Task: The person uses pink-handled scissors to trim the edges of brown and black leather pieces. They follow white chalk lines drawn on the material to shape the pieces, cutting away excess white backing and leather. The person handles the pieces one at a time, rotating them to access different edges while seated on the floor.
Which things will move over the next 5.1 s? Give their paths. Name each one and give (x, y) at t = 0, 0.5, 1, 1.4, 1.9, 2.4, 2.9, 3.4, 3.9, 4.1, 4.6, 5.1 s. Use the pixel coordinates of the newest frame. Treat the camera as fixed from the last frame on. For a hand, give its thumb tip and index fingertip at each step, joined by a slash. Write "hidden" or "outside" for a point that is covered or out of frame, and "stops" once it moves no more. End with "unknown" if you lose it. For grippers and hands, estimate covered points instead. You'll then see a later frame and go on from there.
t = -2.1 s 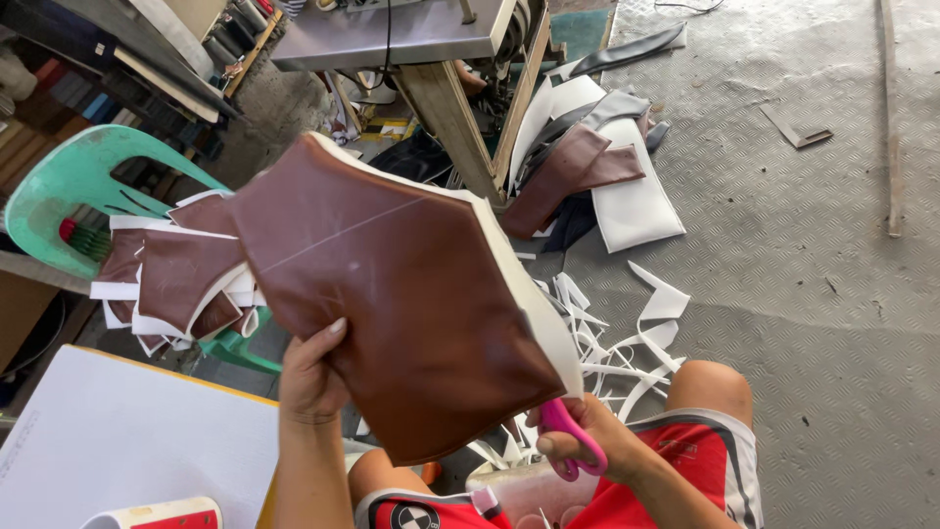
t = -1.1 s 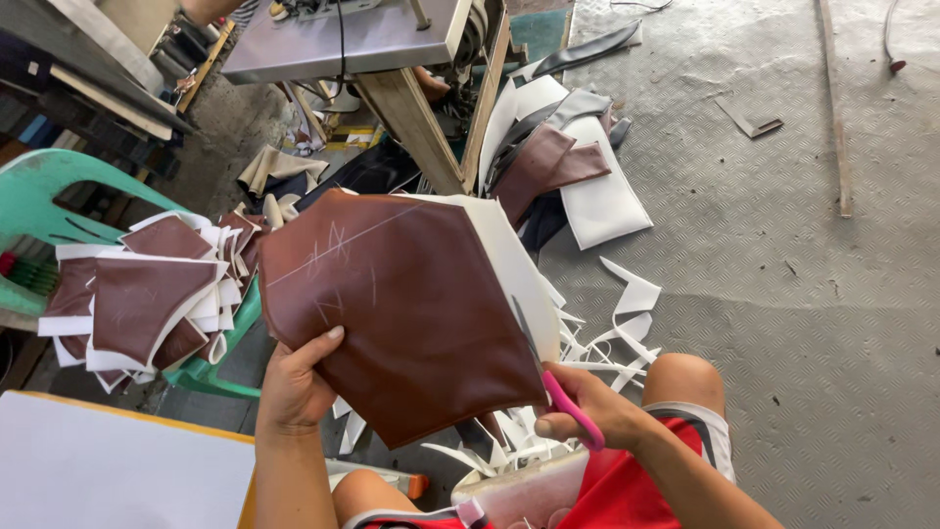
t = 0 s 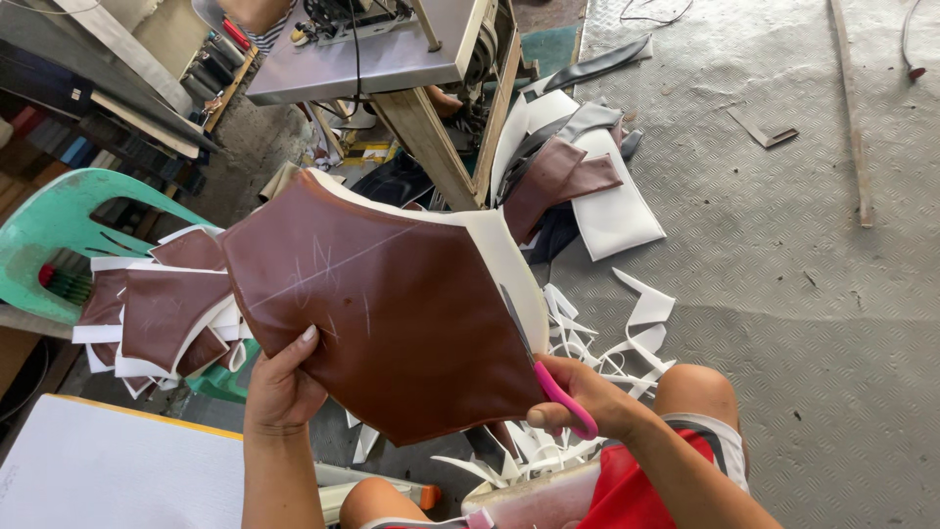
pink-handled scissors: (540, 370) (538, 362) (539, 354) (537, 343) (550, 382) (563, 372) (559, 369) (553, 368) (552, 367) (549, 363) (538, 356) (528, 351)
wide chalk-marked brown leather panel: (385, 306) (390, 312) (402, 318) (406, 324) (402, 313) (402, 310) (405, 312) (409, 310) (420, 321) (417, 320) (418, 325) (420, 334)
left hand: (308, 331)/(310, 298) (322, 336)/(324, 306) (334, 341)/(338, 311) (341, 346)/(343, 315) (326, 306)/(338, 288) (331, 292)/(343, 282) (331, 295)/(344, 283) (339, 297)/(353, 285) (349, 302)/(364, 289) (346, 302)/(362, 288) (354, 312)/(367, 294) (375, 309)/(385, 303)
right hand: (529, 420)/(508, 380) (530, 413)/(502, 363) (521, 401)/(510, 356) (522, 389)/(508, 346) (569, 421)/(530, 400) (576, 427)/(548, 394) (570, 420)/(547, 395) (560, 429)/(539, 389) (551, 426)/(524, 374) (543, 424)/(524, 376) (532, 414)/(523, 374) (524, 414)/(498, 362)

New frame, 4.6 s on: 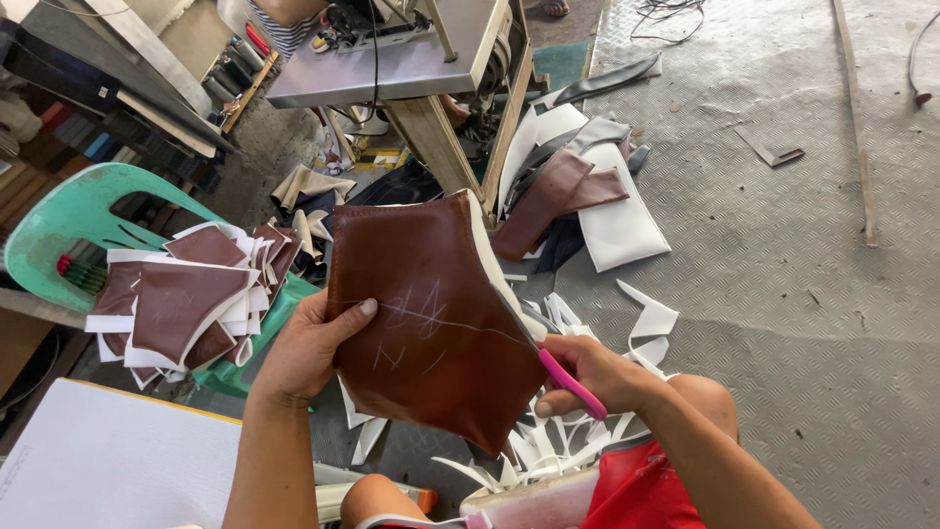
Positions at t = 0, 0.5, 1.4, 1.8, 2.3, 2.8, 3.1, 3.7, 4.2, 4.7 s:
pink-handled scissors: (545, 357) (535, 351) (523, 341) (522, 337) (522, 331) (525, 329) (523, 329) (511, 334) (512, 379) (531, 406)
wide chalk-marked brown leather panel: (429, 320) (430, 329) (436, 333) (451, 341) (460, 343) (466, 355) (469, 360) (471, 385) (394, 396) (544, 142)
left hand: (367, 304)/(380, 288) (388, 303)/(398, 297) (400, 294)/(410, 284) (417, 309)/(426, 299) (433, 322)/(440, 305) (438, 324)/(445, 312) (438, 325)/(446, 314) (438, 330)/(444, 325) (357, 375)/(362, 368) (547, 155)/(553, 144)
right hand: (537, 413)/(528, 375) (529, 412)/(504, 361) (511, 398)/(491, 335) (508, 392)/(491, 324) (505, 384)/(500, 336) (510, 380)/(504, 334) (510, 377)/(503, 326) (498, 360)/(488, 346) (496, 397)/(520, 396) (519, 463)/(528, 438)

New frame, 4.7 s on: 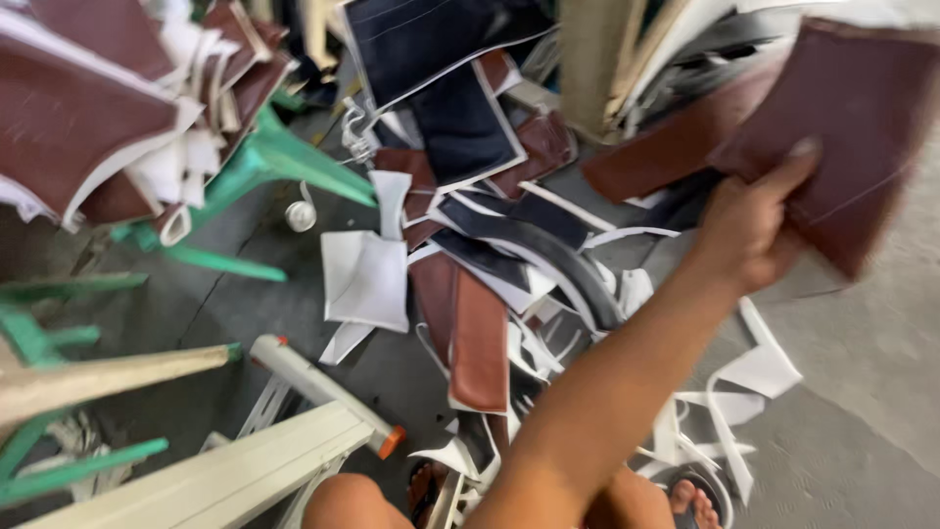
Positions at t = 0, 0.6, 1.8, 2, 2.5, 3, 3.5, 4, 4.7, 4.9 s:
pink-handled scissors: (609, 438) (616, 469) (517, 385) (509, 369) (518, 342) (518, 339) (524, 331) (529, 327) (538, 314) (543, 314)
wide chalk-marked brown leather panel: (837, 132) (707, 186) stops
long brown leather strip: (479, 341) (490, 318) (472, 280) (469, 273) (472, 276) (467, 278) (475, 276) (476, 284) (486, 287) (488, 287)
left hand: (815, 149)/(814, 129) (479, 325)/(454, 339) (476, 307)/(474, 299) (483, 300)/(473, 292) (483, 310)/(485, 309) (491, 310)/(482, 302) (492, 313)/(484, 302) (493, 319)/(489, 308) (502, 325)/(498, 310) (502, 325)/(498, 310)
right hand: (580, 500)/(594, 471) (616, 486)/(638, 458) (501, 411)/(502, 404) (490, 392)/(494, 383) (506, 364)/(500, 357) (504, 355)/(501, 357) (510, 351)/(509, 349) (516, 344)/(515, 342) (525, 330)/(527, 335) (526, 327)/(527, 330)

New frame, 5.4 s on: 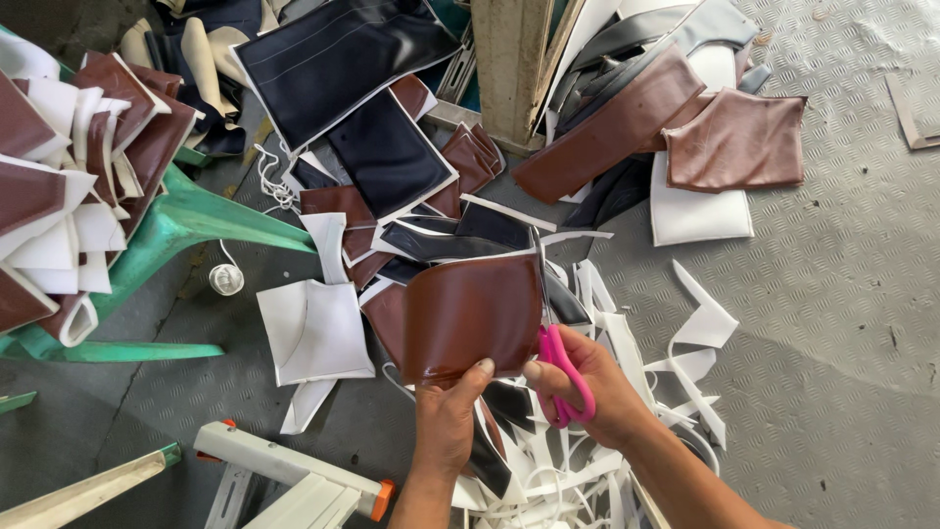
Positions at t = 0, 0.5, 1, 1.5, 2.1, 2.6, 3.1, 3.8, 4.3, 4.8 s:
pink-handled scissors: (551, 336) (534, 415) (542, 405) (555, 433) (563, 416) (553, 407) (559, 404) stops
long brown leather strip: (472, 316) (410, 327) (411, 332) (415, 365) (368, 335) (373, 337) (389, 334) (418, 336) (431, 341) (439, 348)
left hand: (486, 366)/(483, 342) (395, 372)/(398, 330) (396, 380)/(397, 333) (332, 333)/(389, 316) (321, 344)/(302, 312) (331, 344)/(313, 309) (355, 343)/(341, 309) (395, 347)/(387, 315) (410, 348)/(405, 320) (373, 342)/(395, 311)
right hand: (528, 363)/(523, 352) (556, 465)/(518, 438) (540, 452)/(533, 431) (575, 510)/(559, 466) (576, 486)/(563, 448) (557, 467)/(552, 431) (557, 462)/(560, 431) (570, 461)/(541, 428) (559, 458)/(543, 426) (557, 457)/(557, 429)

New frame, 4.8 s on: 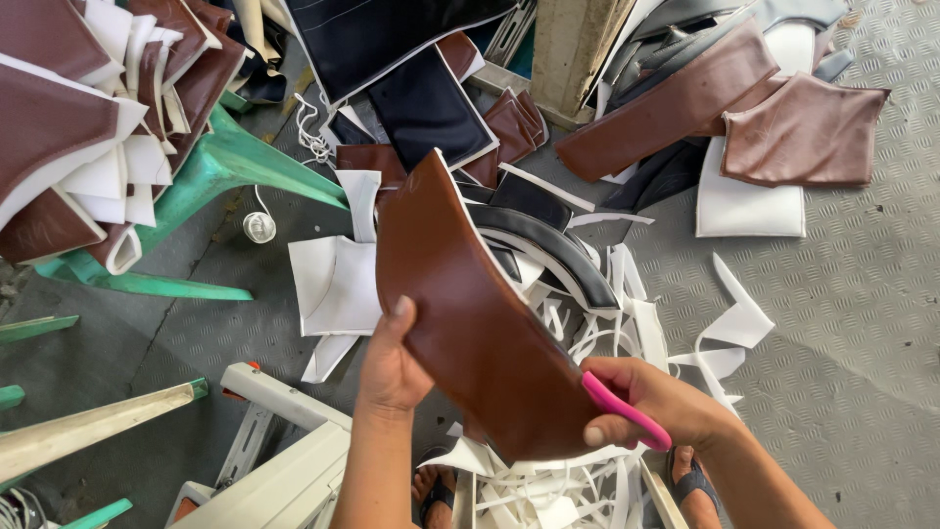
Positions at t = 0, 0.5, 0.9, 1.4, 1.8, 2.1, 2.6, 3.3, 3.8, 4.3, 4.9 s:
pink-handled scissors: (589, 379) (590, 376) (582, 376) (582, 378) (588, 373) (590, 369) (594, 361) (580, 370) (586, 363) (597, 355) (604, 340)
long brown leather strip: (473, 316) (464, 294) (464, 292) (475, 314) (477, 306) (492, 308) (502, 316) (493, 322) (503, 335) (518, 337) (530, 344)
left hand: (407, 303)/(430, 274) (443, 314)/(442, 282) (446, 312)/(447, 285) (429, 305)/(434, 282) (443, 310)/(450, 293) (469, 322)/(472, 299) (490, 330)/(498, 310) (472, 311)/(482, 291) (485, 323)/(489, 298) (508, 337)/(518, 314) (524, 351)/(533, 338)
right hand: (585, 438)/(584, 410) (582, 433)/(575, 406) (584, 438)/(551, 387) (576, 438)/(559, 399) (577, 430)/(569, 398) (578, 428)/(572, 397) (577, 416)/(572, 386) (568, 425)/(562, 394) (572, 419)/(548, 375) (587, 408)/(560, 366) (584, 383)/(569, 350)

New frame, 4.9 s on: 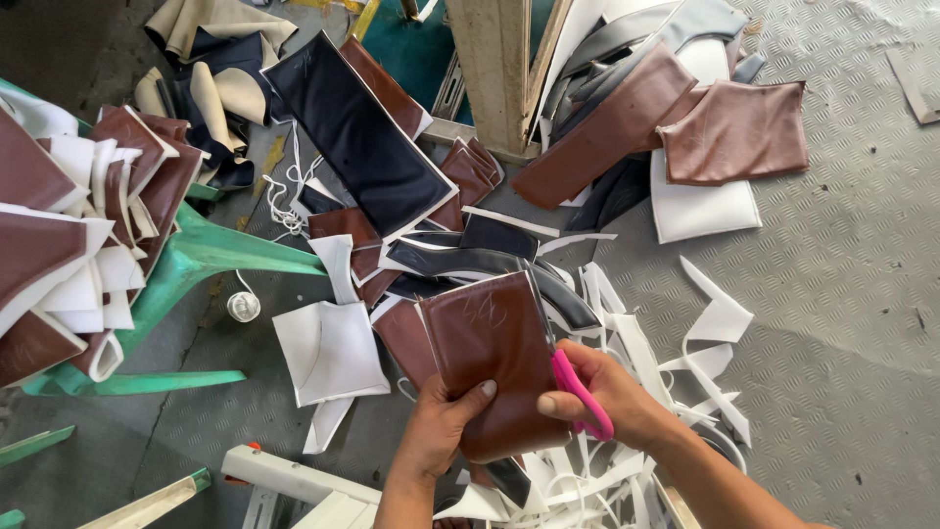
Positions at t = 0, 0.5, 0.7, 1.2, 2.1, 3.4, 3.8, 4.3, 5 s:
pink-handled scissors: (560, 359) (564, 356) (562, 350) (563, 381) (535, 382) (538, 374) (539, 369) (562, 390) (571, 439)
long brown leather strip: (496, 375) (495, 380) (497, 377) (496, 401) (480, 385) (483, 387) (484, 386) (459, 405) (449, 421)
left hand: (490, 383)/(499, 368) (489, 389)/(497, 379) (490, 391)/(497, 384) (484, 392)/(494, 384) (452, 359)/(460, 348) (463, 362)/(471, 354) (465, 363)/(472, 355) (444, 397)/(453, 379) (430, 422)/(442, 403)
right hand: (543, 404)/(533, 374) (556, 410)/(540, 370) (549, 392)/(555, 376) (525, 415)/(521, 376) (523, 433)/(512, 397) (524, 424)/(517, 389) (521, 413)/(528, 395) (566, 438)/(554, 412) (600, 506)/(570, 464)

